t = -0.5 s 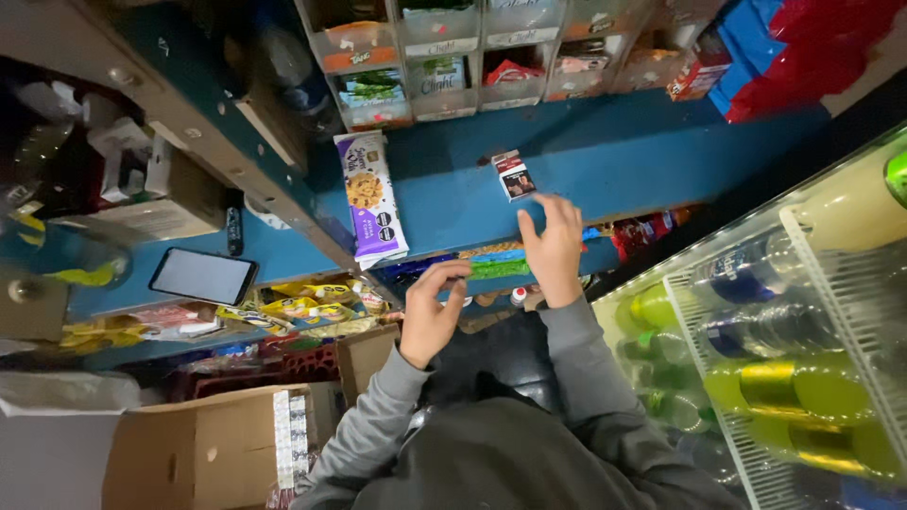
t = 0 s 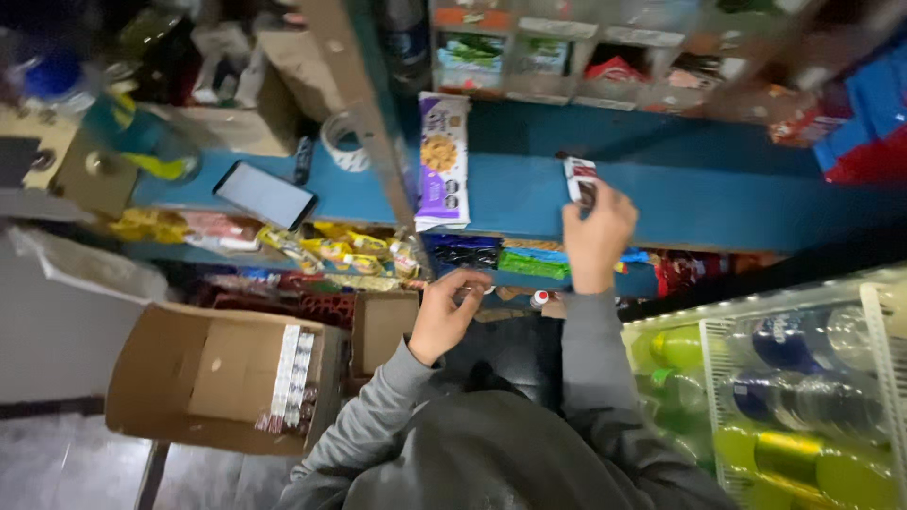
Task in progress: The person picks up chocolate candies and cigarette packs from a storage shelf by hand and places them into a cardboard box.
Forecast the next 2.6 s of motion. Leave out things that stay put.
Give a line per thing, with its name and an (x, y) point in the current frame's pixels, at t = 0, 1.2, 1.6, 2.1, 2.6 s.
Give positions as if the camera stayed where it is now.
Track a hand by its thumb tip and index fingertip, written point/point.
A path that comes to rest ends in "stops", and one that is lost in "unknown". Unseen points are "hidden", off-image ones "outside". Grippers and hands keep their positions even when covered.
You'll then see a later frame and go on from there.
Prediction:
red and white cigarette pack: (581, 181) (200, 428) (236, 405) hidden hidden
left hand: (478, 287)/(491, 281) (209, 439)/(201, 422) (240, 417)/(232, 407) (232, 415)/(213, 412) (260, 439)/(237, 426)
right hand: (578, 209)/(591, 186) (217, 429)/(205, 411) (245, 411)/(238, 404) (238, 416)/(233, 415) (282, 409)/(276, 411)

